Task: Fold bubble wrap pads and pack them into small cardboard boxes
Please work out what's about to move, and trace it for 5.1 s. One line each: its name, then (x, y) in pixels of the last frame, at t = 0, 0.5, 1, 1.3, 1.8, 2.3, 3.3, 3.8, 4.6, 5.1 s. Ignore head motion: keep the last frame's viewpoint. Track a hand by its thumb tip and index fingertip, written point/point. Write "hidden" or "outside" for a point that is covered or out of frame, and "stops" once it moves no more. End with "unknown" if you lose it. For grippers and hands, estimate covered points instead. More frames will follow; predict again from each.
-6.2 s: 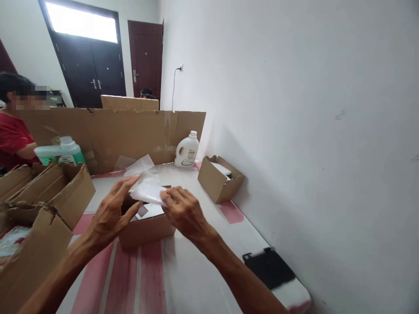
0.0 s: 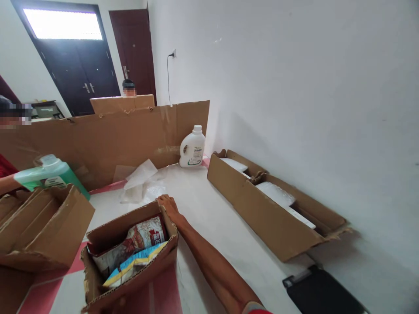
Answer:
cardboard box with snack packets: (140, 253) (149, 245) (149, 270) stops
bubble wrap sheet: (156, 191) (197, 192) (239, 297) outside outside outside outside outside stops
right hand: (155, 204)/(154, 203) (206, 196)/(202, 199) (267, 282)/(247, 279) (208, 309)/outside outside outside (175, 304)/(173, 303) outside/(183, 301) outside/(159, 313) outside

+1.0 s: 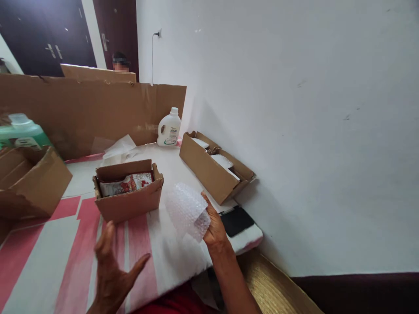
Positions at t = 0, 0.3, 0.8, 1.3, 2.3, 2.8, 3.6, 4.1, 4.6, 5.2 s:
bubble wrap sheet: (188, 211) (144, 249) (125, 250) (121, 249) (119, 271) (135, 261) (135, 261) (135, 261) (137, 277) (135, 251)
left hand: (142, 247)/(109, 227) (125, 257)/(126, 240) (82, 243)/(76, 270) (89, 266)/(90, 277) outside (127, 261)/(121, 237) (132, 256)/(127, 232) (98, 288)/(85, 254) outside/(90, 312) (88, 271)/(87, 275)
right hand: (201, 192)/(192, 196) (166, 207)/(161, 223) (151, 234)/(155, 225) (138, 252)/(139, 241) (146, 221)/(145, 223) (148, 255)/(152, 226) (128, 267)/(135, 230) (168, 265)/(173, 228) (187, 283)/(175, 275) (177, 239)/(180, 240)

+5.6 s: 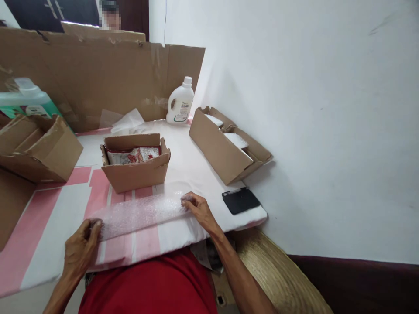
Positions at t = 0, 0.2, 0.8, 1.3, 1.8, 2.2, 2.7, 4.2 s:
bubble wrap sheet: (139, 216) (139, 216) (140, 215) (140, 215) (138, 211) (146, 220) (169, 208) (175, 203)
left hand: (100, 224)/(98, 230) (101, 222)/(100, 227) (139, 230)/(133, 209) (106, 242)/(111, 229) (102, 247)/(112, 242) (107, 248)/(115, 240) (161, 209)/(160, 195) (162, 220)/(167, 212)
right hand: (183, 201)/(182, 202) (180, 199)/(179, 198) (145, 231)/(150, 203) (142, 236)/(143, 219) (119, 237)/(124, 239) (134, 240)/(136, 240) (178, 219)/(174, 226) (175, 230)/(178, 214)

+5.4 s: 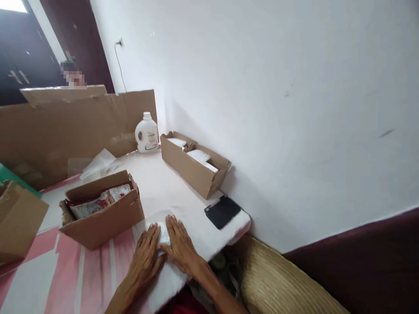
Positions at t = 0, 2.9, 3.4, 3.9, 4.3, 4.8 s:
cardboard box with snack packets: (103, 211) hidden hidden (156, 165) (161, 161) (167, 163)
bubble wrap sheet: (161, 237) (163, 152) stops

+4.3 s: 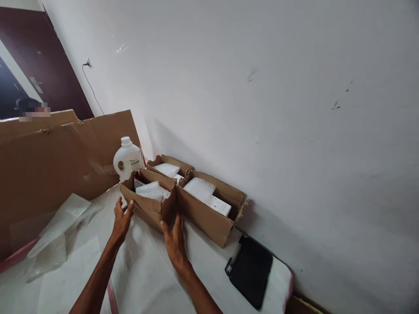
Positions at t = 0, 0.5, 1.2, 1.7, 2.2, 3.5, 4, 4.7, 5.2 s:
bubble wrap sheet: (62, 221) (62, 221) (62, 221) (62, 221) (62, 221) (62, 219) (126, 211) hidden outside
left hand: (133, 201)/(123, 197) (140, 209)/(140, 203) unknown
right hand: (163, 221)/(176, 210) (160, 232)/(171, 219) unknown

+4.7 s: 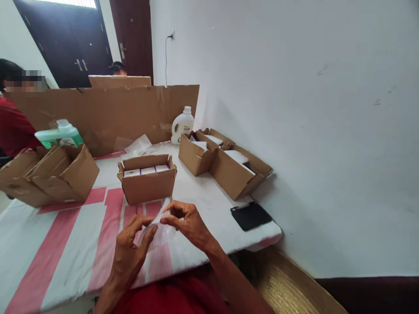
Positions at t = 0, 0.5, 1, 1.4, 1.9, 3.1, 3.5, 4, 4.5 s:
bubble wrap sheet: (156, 229) (133, 213) (144, 223) (145, 248) (142, 243) (160, 233) (161, 238) (161, 238) (163, 247)
left hand: (156, 228)/(155, 223) (109, 218)/(110, 213) (119, 226)/(117, 230) (126, 230)/(111, 226) (134, 236)/(134, 229) (159, 244)/(164, 233) (159, 249)/(161, 224) (143, 245)/(133, 221) (138, 284)/(144, 255)
right hand: (160, 219)/(163, 217) (162, 224)/(161, 218) (180, 215)/(178, 224) (185, 226)/(183, 233) (140, 271)/(147, 253) (159, 242)/(156, 242) (150, 249)/(154, 220) (171, 231)/(178, 208) (194, 265)/(181, 246)

